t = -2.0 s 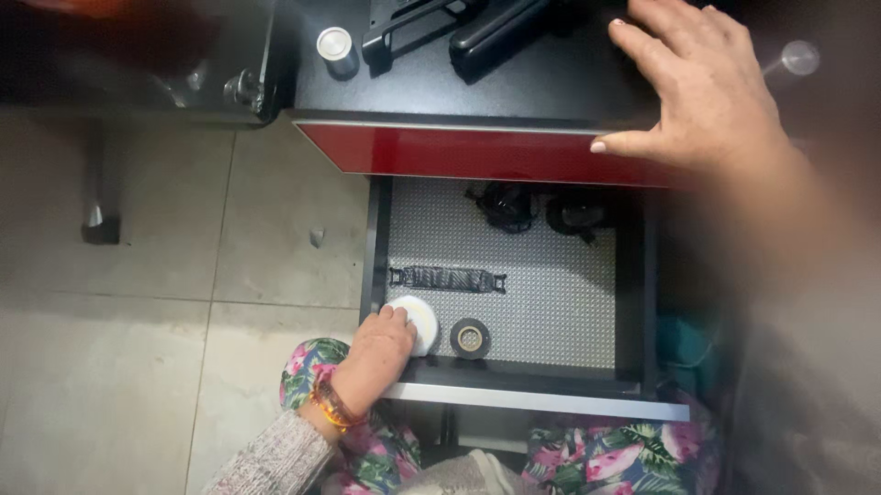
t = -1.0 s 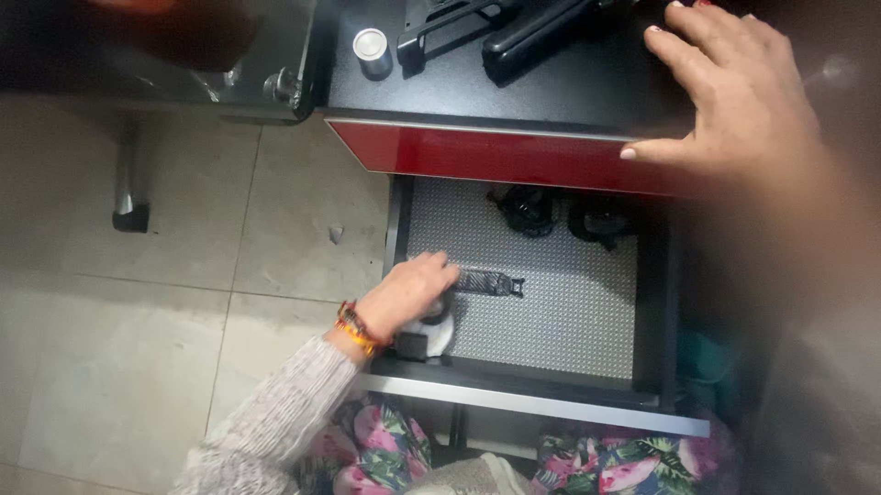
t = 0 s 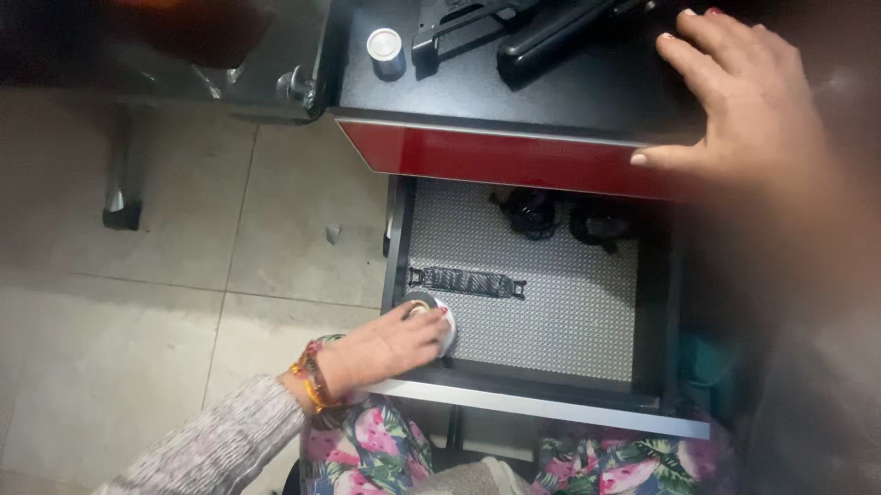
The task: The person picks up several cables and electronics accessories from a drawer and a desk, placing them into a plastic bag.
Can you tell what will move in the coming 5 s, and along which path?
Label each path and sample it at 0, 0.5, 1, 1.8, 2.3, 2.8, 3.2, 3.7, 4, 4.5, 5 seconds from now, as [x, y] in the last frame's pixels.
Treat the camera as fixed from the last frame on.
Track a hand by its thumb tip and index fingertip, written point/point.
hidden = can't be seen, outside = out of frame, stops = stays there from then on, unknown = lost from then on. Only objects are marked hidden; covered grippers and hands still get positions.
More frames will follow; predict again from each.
black tape roll: [420, 311] [419, 339] hidden hidden hidden hidden hidden hidden hidden hidden hidden
clear zip bag of cables: hidden hidden hidden outside outside outside outside outside outside hidden [431, 428]
smaller coiled off-white cable: hidden hidden hidden outside outside outside outside outside outside [75, 313] [471, 356]
left hand: [418, 355]/[435, 343] [405, 339]/[422, 325] [407, 356]/[427, 347] [426, 354]/[429, 346] [418, 321]/[427, 301] outside outside outside outside unknown
right hand: [643, 158]/[677, 32] [640, 157]/[672, 34] [640, 155]/[672, 31] [635, 160]/[662, 31] [641, 143]/[676, 12] [639, 154]/[684, 21] [645, 159]/[693, 24] [642, 158]/[694, 26] [655, 147]/[696, 25] [417, 352]/[437, 175] [544, 322]/[508, 292]

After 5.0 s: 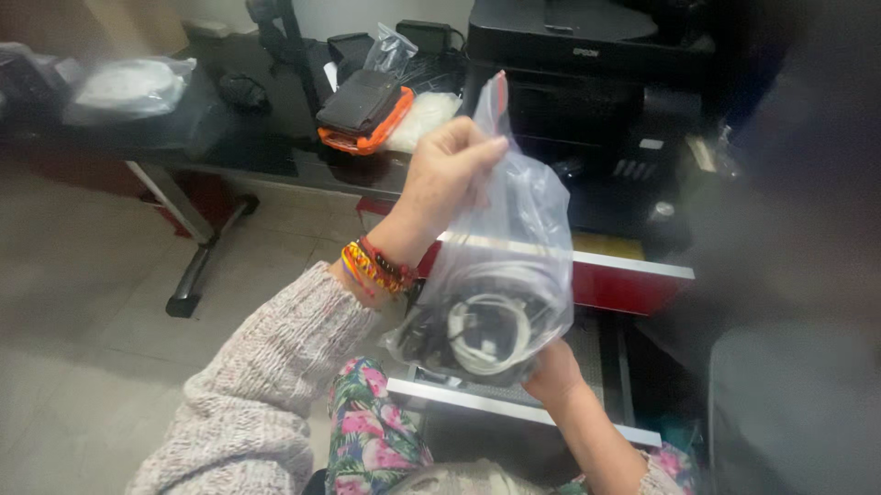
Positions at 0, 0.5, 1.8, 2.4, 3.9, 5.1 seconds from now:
clear zip bag of cables: [493, 261] [541, 252] [496, 317] [499, 353] [534, 374] [557, 377]
coiled white cable: [496, 282] [563, 276] [503, 346] [517, 384] [583, 368] [588, 381]
smaller coiled off-white cable: [487, 334] [541, 325] [422, 365] [438, 401] hidden hidden
left hand: [489, 136]/[478, 159] [444, 331]/[466, 330] [369, 326]/[420, 319] [384, 334]/[441, 328] [431, 361]/[458, 322] [441, 316]/[489, 311]
right hand: [528, 317]/[508, 307] [559, 331]/[541, 311] [603, 337]/[583, 337] [525, 371]/[519, 339] [566, 352]/[556, 348] [560, 377]/[572, 337]

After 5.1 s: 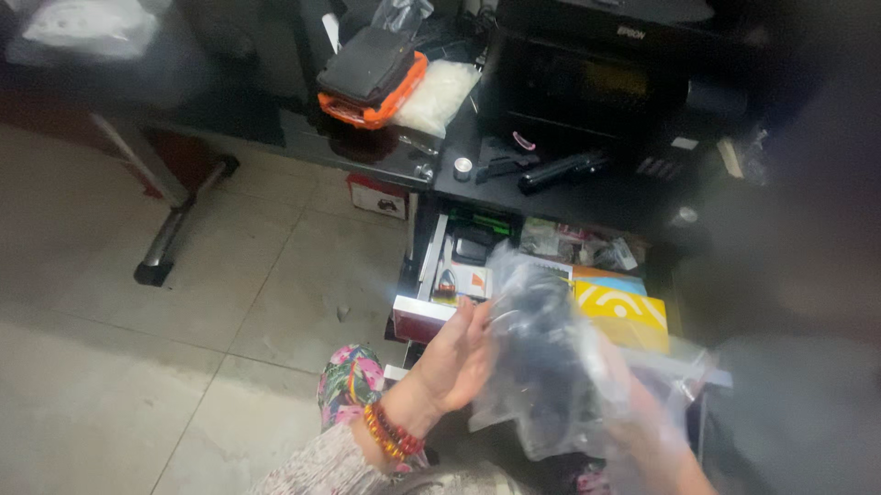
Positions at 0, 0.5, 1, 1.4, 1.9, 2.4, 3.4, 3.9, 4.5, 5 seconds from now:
red-fronted drawer: [537, 286] [530, 282] [504, 282] [479, 289] [488, 315] [488, 315] hidden hidden hidden hidden
clear zip bag of cables: [578, 364] [633, 352] [598, 272] [577, 261] [537, 253] [467, 168] [285, 70] [280, 80] [248, 77] [245, 93]
coiled white cable: [606, 368] [683, 378] [660, 292] [628, 266] [537, 248] [466, 180] [272, 70] [294, 81] [334, 80] [351, 54]
left hand: [468, 296]/[517, 293] [494, 330]/[497, 312] [487, 325]/[479, 311] [481, 315]/[482, 303] [434, 231]/[468, 224] [374, 183]/[397, 167] [214, 69]/[230, 57] [198, 66]/[213, 65] [158, 52]/[169, 46] [148, 61]/[148, 54]
right hand: [580, 364]/[589, 323] [617, 340]/[630, 304] [592, 263]/[612, 234] [564, 220]/[580, 190] [524, 235]/[523, 190] [447, 168]/[440, 123] [254, 54]/[257, 25] [293, 58]/[294, 51] [342, 58]/[341, 59] [360, 26]/[361, 12]

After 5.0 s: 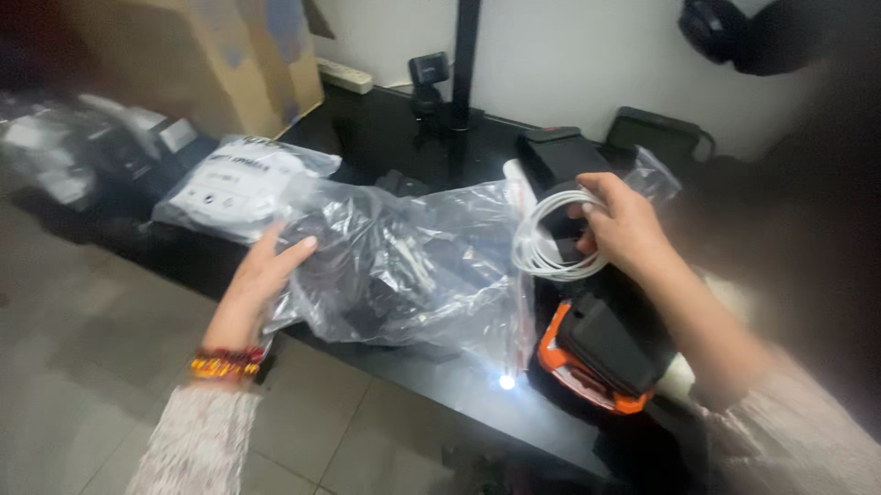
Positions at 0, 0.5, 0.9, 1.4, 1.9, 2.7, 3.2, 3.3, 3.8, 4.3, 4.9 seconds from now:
clear zip bag of cables: [410, 268] [398, 278] [396, 282] [394, 281] [403, 276] [403, 276] [403, 276] [403, 276] [403, 276] [388, 292] [356, 296]
coiled white cable: [562, 235] [571, 229] [596, 236] [601, 296] [567, 325] [600, 310] [624, 317] [628, 320] [637, 321] [598, 227] [518, 284]
smaller coiled off-white cable: [410, 264] [415, 281] [422, 278] [425, 276] [427, 271] [427, 271] [427, 271] [427, 271] [427, 271] [410, 283] [401, 290]
left hand: [309, 244]/[306, 223] [507, 345]/[521, 326] [482, 358]/[482, 346] [467, 380]/[481, 358] [536, 330]/[543, 318] [540, 320]/[550, 308] [586, 356]/[581, 337] [586, 358]/[584, 339] [583, 349]/[575, 327] [484, 322]/[479, 319] [393, 343]/[388, 313]
right hand: [586, 206]/[582, 180] [598, 226]/[597, 176] [650, 227]/[642, 186] [672, 300]/[664, 248] [614, 363]/[604, 333] [680, 322]/[670, 308] [666, 316]/[663, 294] [668, 318]/[666, 294] [738, 328]/[699, 301] [640, 219]/[633, 187] [507, 258]/[493, 243]

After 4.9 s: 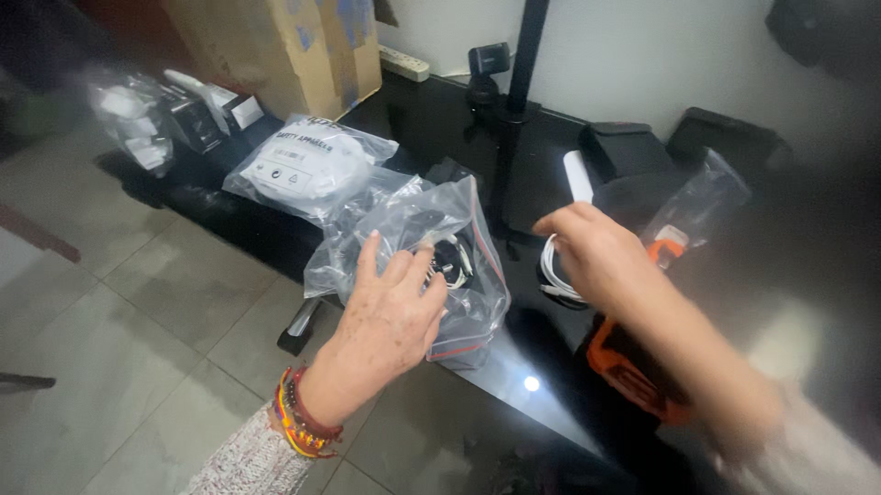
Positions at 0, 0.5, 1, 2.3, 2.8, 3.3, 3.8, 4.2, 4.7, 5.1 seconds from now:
clear zip bag of cables: [410, 261] [418, 255] [431, 250] stops
coiled white cable: [564, 268] [592, 258] stops
smaller coiled off-white cable: [452, 261] [462, 285] [471, 284] [553, 293] [575, 321] [565, 321] [556, 317] [574, 330] [558, 334] [555, 297]
left hand: [438, 313]/[437, 283] [400, 294]/[397, 273] [462, 289]/[480, 223] [509, 316]/[491, 277] [534, 344]/[525, 312] [530, 344]/[533, 320] [524, 343]/[522, 309] [559, 375]/[564, 334] [550, 381]/[541, 323] [508, 348]/[499, 298]
right hand: [555, 243]/[542, 228] [507, 326]/[506, 308] [462, 311]/[476, 263] [575, 318]/[568, 300] [558, 327]/[549, 306] [556, 324]/[545, 318] [580, 334]/[567, 322] [554, 341]/[544, 328] [560, 329]/[541, 320] [601, 286]/[594, 265]

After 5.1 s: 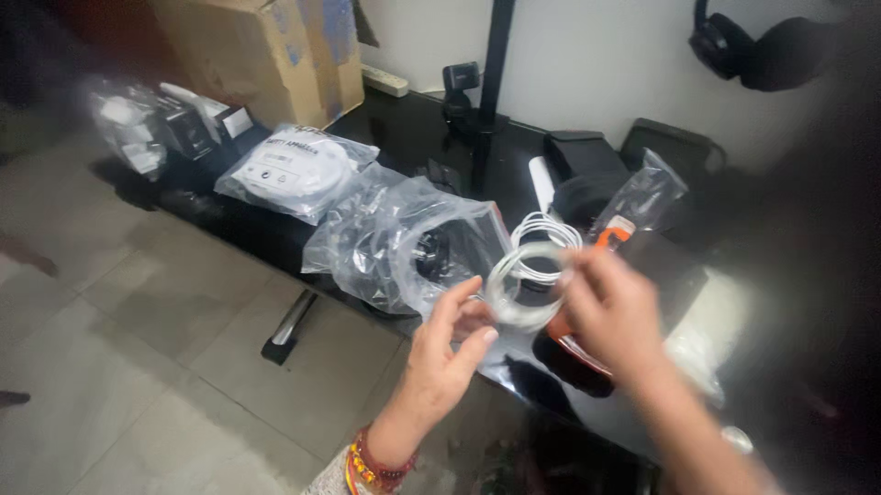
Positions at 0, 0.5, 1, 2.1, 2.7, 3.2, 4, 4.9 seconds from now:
clear zip bag of cables: [406, 245] [413, 251] [402, 243] [419, 246] [428, 253] stops
smaller coiled off-white cable: [527, 285] [552, 252] [568, 247] stops
coiled black cable: hidden [426, 260] [426, 260] [435, 266] [464, 275] [521, 224] [538, 233] [550, 188]
small black oval case: hidden hidden hidden [453, 283] [470, 296] [496, 252] [581, 270] [629, 293]
left hand: [485, 330]/[476, 286] [415, 296]/[418, 268] [412, 299]/[400, 285] [425, 299]/[419, 247] [445, 271]/[450, 254] [489, 216]/[486, 209] [518, 210]/[537, 204] [547, 209]/[535, 177]
right hand: [568, 274]/[562, 256] [580, 225]/[574, 212] [490, 270]/[467, 250] [481, 313]/[454, 276] [493, 333]/[499, 267] [516, 300]/[543, 235] [565, 293]/[575, 255] [623, 315]/[648, 257]

